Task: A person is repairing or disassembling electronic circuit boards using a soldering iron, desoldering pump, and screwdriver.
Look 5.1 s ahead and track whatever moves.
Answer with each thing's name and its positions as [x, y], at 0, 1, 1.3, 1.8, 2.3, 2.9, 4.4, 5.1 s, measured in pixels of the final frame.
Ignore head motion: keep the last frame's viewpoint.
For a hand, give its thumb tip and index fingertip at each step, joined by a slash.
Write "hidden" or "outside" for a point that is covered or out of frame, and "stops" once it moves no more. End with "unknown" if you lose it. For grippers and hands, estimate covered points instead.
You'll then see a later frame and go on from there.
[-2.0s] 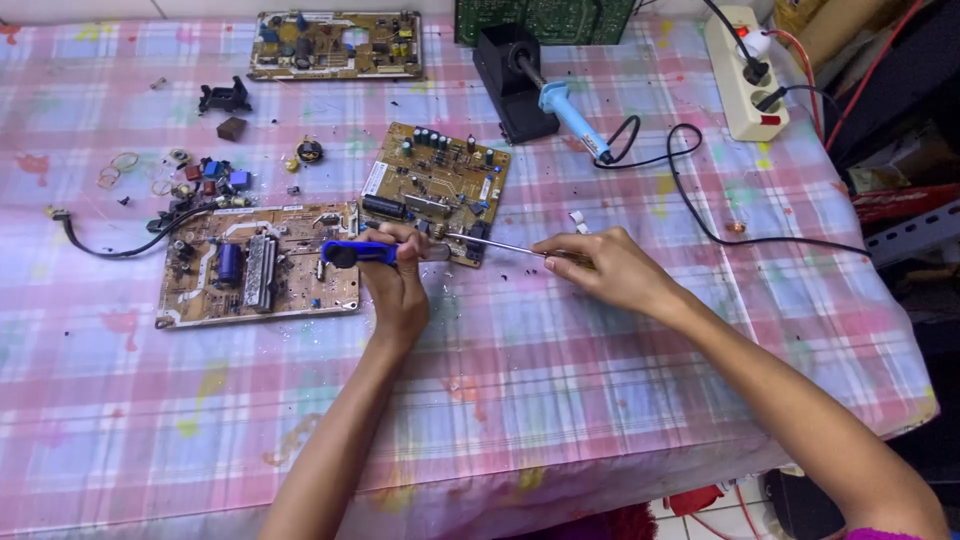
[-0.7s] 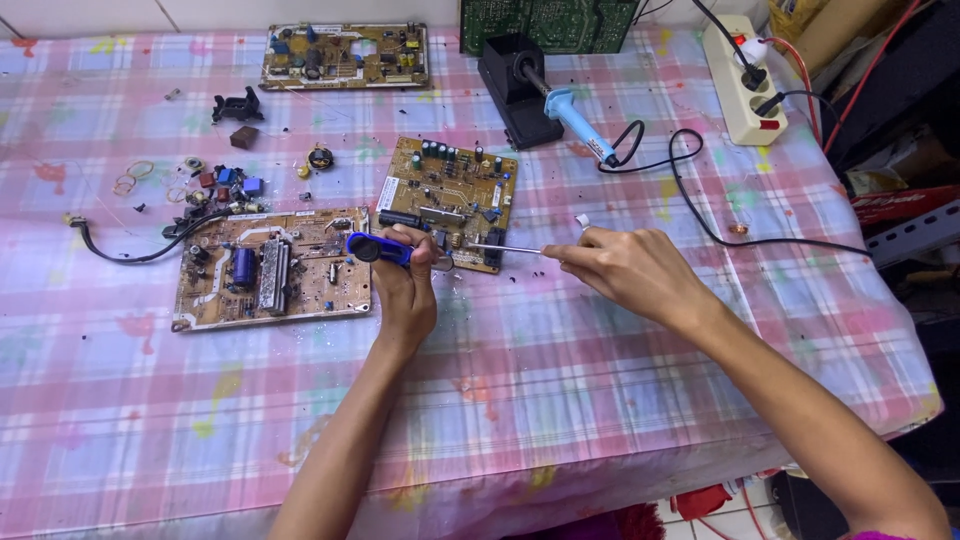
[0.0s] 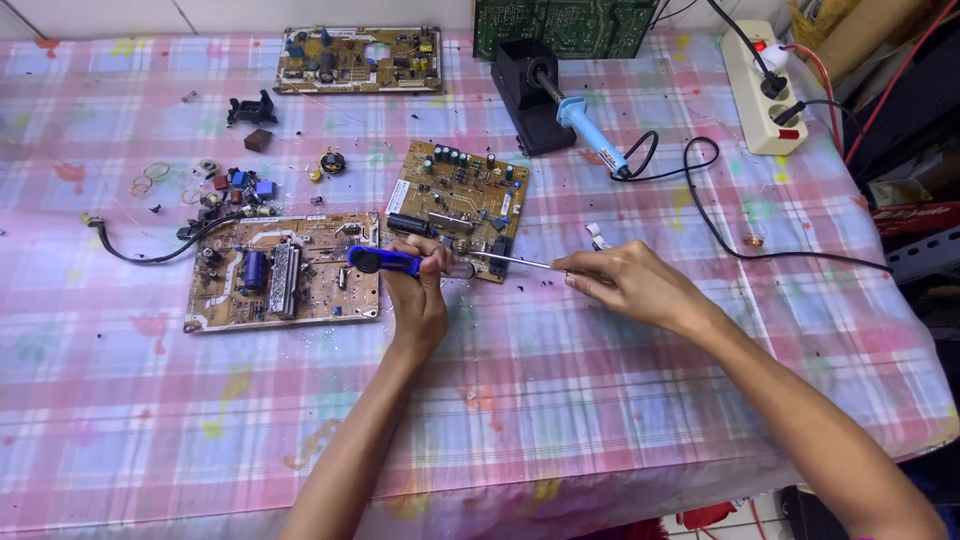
blue desoldering pump: [411, 264] [407, 266] [386, 268] [393, 264] [389, 259] [386, 256] [359, 257] [370, 229]
yellow-handled screwdriver: [558, 268] [558, 287] [564, 278] [555, 277] [551, 284] [546, 286] [517, 273] [556, 251]
square circuit board, brown top and green underside: [458, 208] [456, 215] [457, 214] [453, 211] [445, 211] [439, 212] [419, 191] [421, 191]
left hand: [429, 259]/[424, 252] [423, 261]/[416, 251] [402, 263]/[394, 248] [408, 261]/[398, 249] [408, 255]/[400, 244] [403, 251]/[395, 241] [382, 254]/[368, 243] [395, 229]/[388, 220]
right hand: [567, 280]/[556, 274] [567, 291]/[549, 281] [575, 294]/[561, 283] [564, 292]/[552, 281] [559, 297]/[545, 288] [555, 299]/[541, 288] [526, 281]/[509, 269] [557, 266]/[546, 253]

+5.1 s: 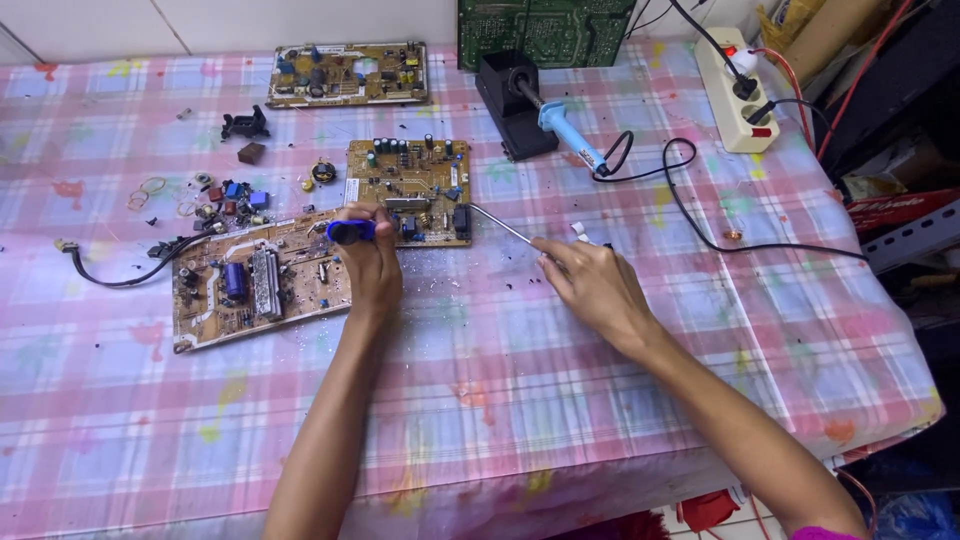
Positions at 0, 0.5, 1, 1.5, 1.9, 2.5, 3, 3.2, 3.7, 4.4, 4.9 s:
blue desoldering pump: [360, 229] [410, 261] [423, 272] [421, 266] [415, 250] [404, 247] [400, 239] [395, 239] [394, 239] [397, 240] [402, 242]
yellow-handled screwdriver: [540, 247] [603, 297] [583, 332] [579, 291] [570, 283] [566, 282] [548, 258] [546, 264] [544, 270] [540, 274] [538, 278]
square circuit board, brown top and green underside: [408, 192] [454, 260] [459, 266] [455, 256] [450, 237] [449, 237] [432, 218] stops
left hand: [384, 229]/[378, 221] [421, 262]/[423, 252] [440, 278]/[440, 266] [438, 269]/[437, 257] [435, 249]/[431, 241] [421, 244]/[416, 237] [419, 235]/[414, 228] [417, 233]/[411, 228] [412, 233]/[409, 227] [418, 234]/[412, 230] [419, 235]/[416, 231]
right hand: [541, 262]/[531, 250] [617, 309]/[598, 302] [607, 352]/[591, 339] [602, 299]/[589, 289] [580, 294]/[572, 280] [578, 290]/[570, 278] [571, 262]/[548, 254] [557, 273]/[545, 262] [549, 274]/[546, 285] [545, 273]/[542, 287] [548, 271]/[544, 293]

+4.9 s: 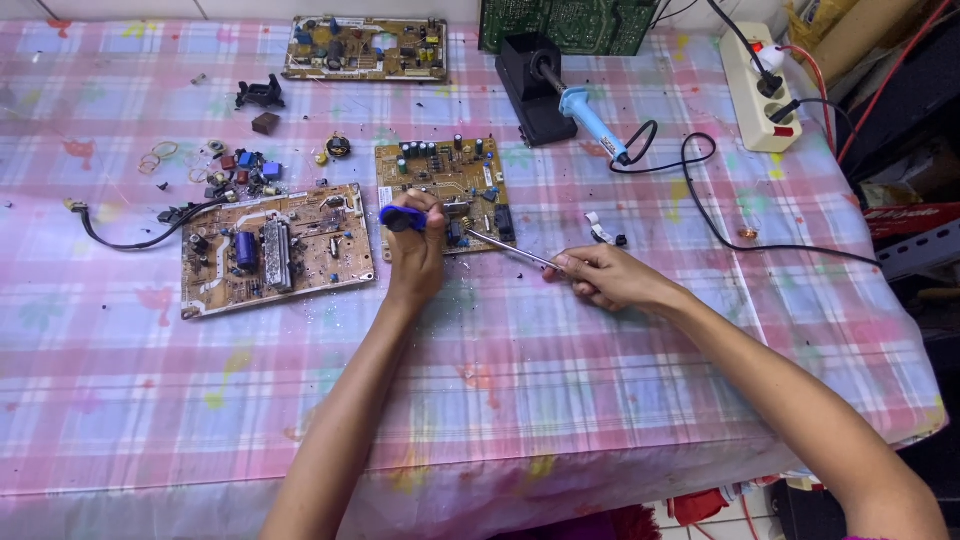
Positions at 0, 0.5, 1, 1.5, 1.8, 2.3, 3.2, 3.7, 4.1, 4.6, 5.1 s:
yellow-handled screwdriver: [550, 264] [553, 260] [544, 270] [552, 266] [552, 263] [556, 250] [563, 255] [532, 276] [534, 265] [526, 280] [528, 260]
right hand: [560, 258]/[555, 280] [560, 272]/[553, 257] [551, 279]/[544, 279] [563, 276]/[552, 262] [560, 275]/[552, 262] [553, 252]/[562, 267] [562, 263]/[562, 260] [539, 295]/[536, 277] [531, 272]/[543, 283] [526, 297]/[532, 280] [525, 263]/[536, 282]

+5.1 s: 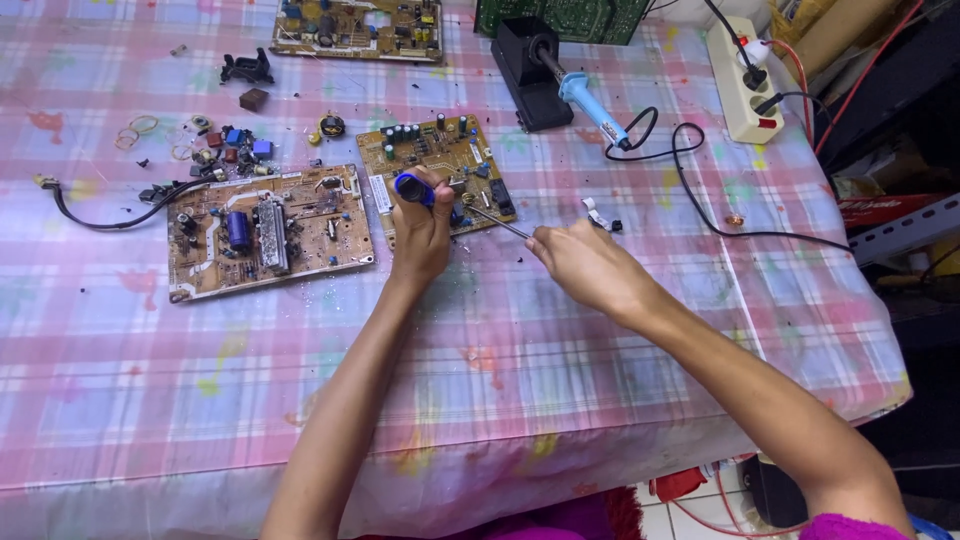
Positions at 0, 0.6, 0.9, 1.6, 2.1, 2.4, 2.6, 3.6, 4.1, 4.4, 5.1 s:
blue desoldering pump: [423, 192] [418, 193] [423, 193] [419, 193] [416, 191] [415, 193] [413, 191] [394, 214] [370, 216] [357, 253] [372, 264]
yellow-handled screwdriver: [535, 241] [537, 255] [541, 247] [559, 242] [555, 233] [549, 235] [561, 223] [513, 184] [492, 146] [468, 115] [442, 73]
left hand: [446, 188]/[433, 183] [442, 188]/[435, 185] [444, 188]/[434, 185] [443, 188]/[435, 186] [441, 188]/[432, 184] [437, 185]/[428, 181] [438, 186]/[428, 182] [429, 203]/[419, 203] [398, 200]/[385, 206] [393, 242]/[371, 240] [407, 276]/[386, 268]
right hand: [534, 243]/[542, 263] [539, 259]/[532, 263] [549, 247]/[542, 263] [558, 251]/[551, 244] [552, 244]/[547, 234] [548, 243]/[545, 231] [553, 238]/[548, 218] [526, 234]/[525, 206] [498, 200]/[510, 168] [495, 177]/[494, 129] [480, 138]/[478, 84]

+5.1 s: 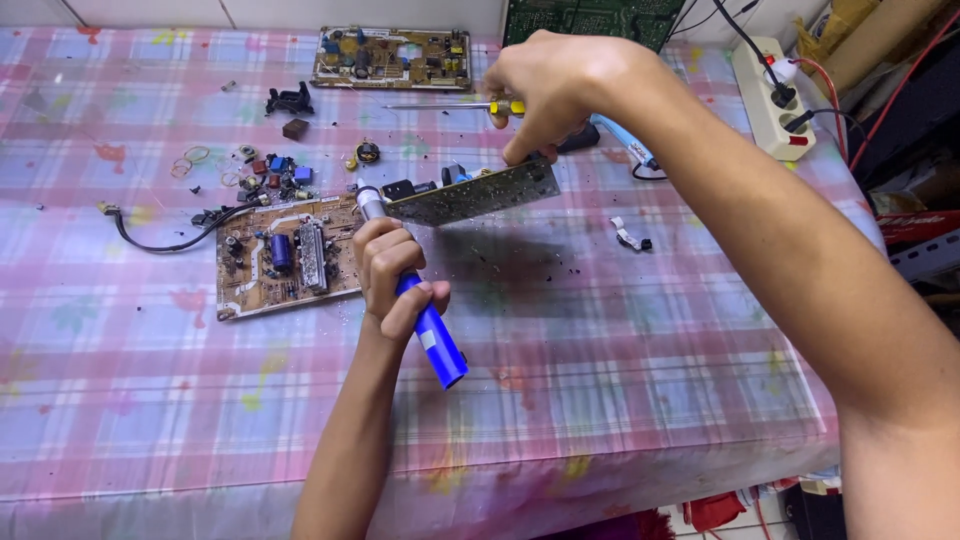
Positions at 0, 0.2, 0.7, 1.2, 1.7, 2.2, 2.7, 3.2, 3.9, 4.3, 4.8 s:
blue desoldering pump: [410, 285] [413, 286] [437, 285] [395, 209] [432, 216] [433, 213] [407, 225] [480, 246] [479, 259] [441, 224] [464, 243]
yellow-handled screwdriver: [477, 106] [497, 135] [535, 132] [551, 134] [601, 239] [644, 250] [569, 227] [614, 237] stops
square circuit board, brown top and green underside: [473, 192] [482, 205] [488, 213] [497, 215] [520, 238] [525, 251] [491, 235] [501, 229] [496, 215] stops
light blue soldering iron: [605, 121] [605, 121] [605, 121] [605, 121] [605, 121] [605, 121] [605, 121] [605, 121] [644, 94] [677, 132] [665, 177]
left hand: [443, 297]/[422, 289] [448, 292]/[428, 291] [473, 287]/[454, 283] [413, 198]/[387, 193] [460, 212]/[435, 185] [462, 207]/[439, 184] [442, 217]/[422, 207] [482, 244]/[495, 239] [504, 274]/[497, 250] [467, 227]/[458, 206] [488, 249]/[471, 227]
right hand: [510, 163]/[508, 113] [518, 171]/[536, 157] [552, 158]/[563, 158] [568, 163]/[582, 160] [577, 236]/[556, 237] [611, 267]/[628, 252] [565, 269]/[566, 252] [613, 272]/[617, 248] [630, 120]/[645, 107] [711, 150]/[697, 144] [694, 163]/[679, 174]

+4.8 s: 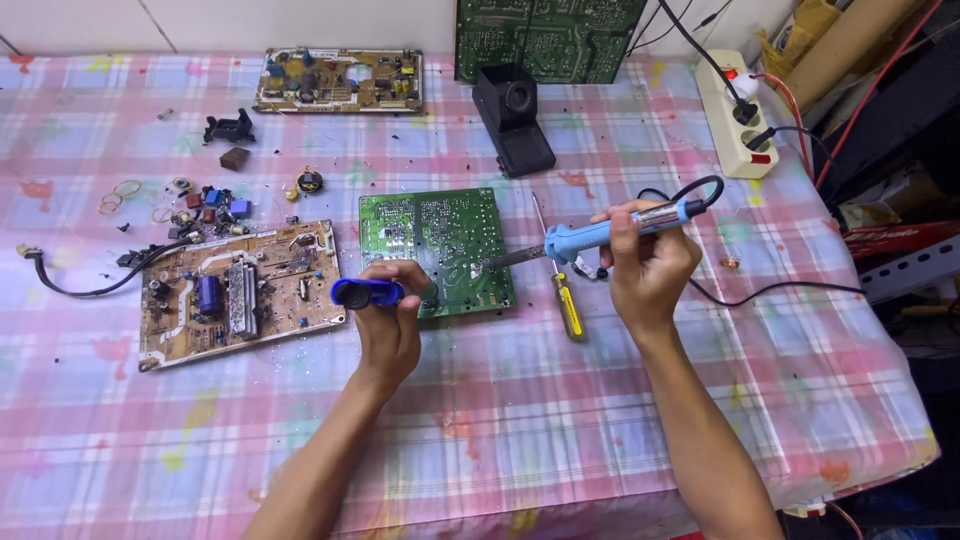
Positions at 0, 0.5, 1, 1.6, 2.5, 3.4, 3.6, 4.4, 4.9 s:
blue desoldering pump: [389, 293] [394, 296] [395, 296] [392, 293] [354, 276] [361, 274] [363, 276] [362, 274] [375, 281]
square circuit board, brown top and green underside: [435, 253] [435, 253] [435, 253] [435, 253] [405, 239] [397, 235] [393, 234] [393, 231] [394, 224]
light blue soldering iron: [567, 241] [562, 242] [568, 237] [589, 253] [514, 289] [529, 278] [523, 281] [474, 169] [462, 173]
left hand: [413, 299]/[398, 274] [424, 301]/[410, 278] [425, 300]/[412, 277] [420, 296]/[411, 279] [380, 275]/[371, 260] [387, 270]/[377, 257] [387, 270]/[380, 259] [388, 271]/[381, 259] [401, 275]/[393, 268]
right hand: [625, 206]/[614, 215] [615, 212]/[608, 218] [631, 199]/[618, 210] [622, 237]/[635, 239] [529, 318]/[528, 314] [548, 294]/[550, 292] [540, 300]/[544, 297] [474, 156]/[476, 146] [460, 177]/[459, 155]

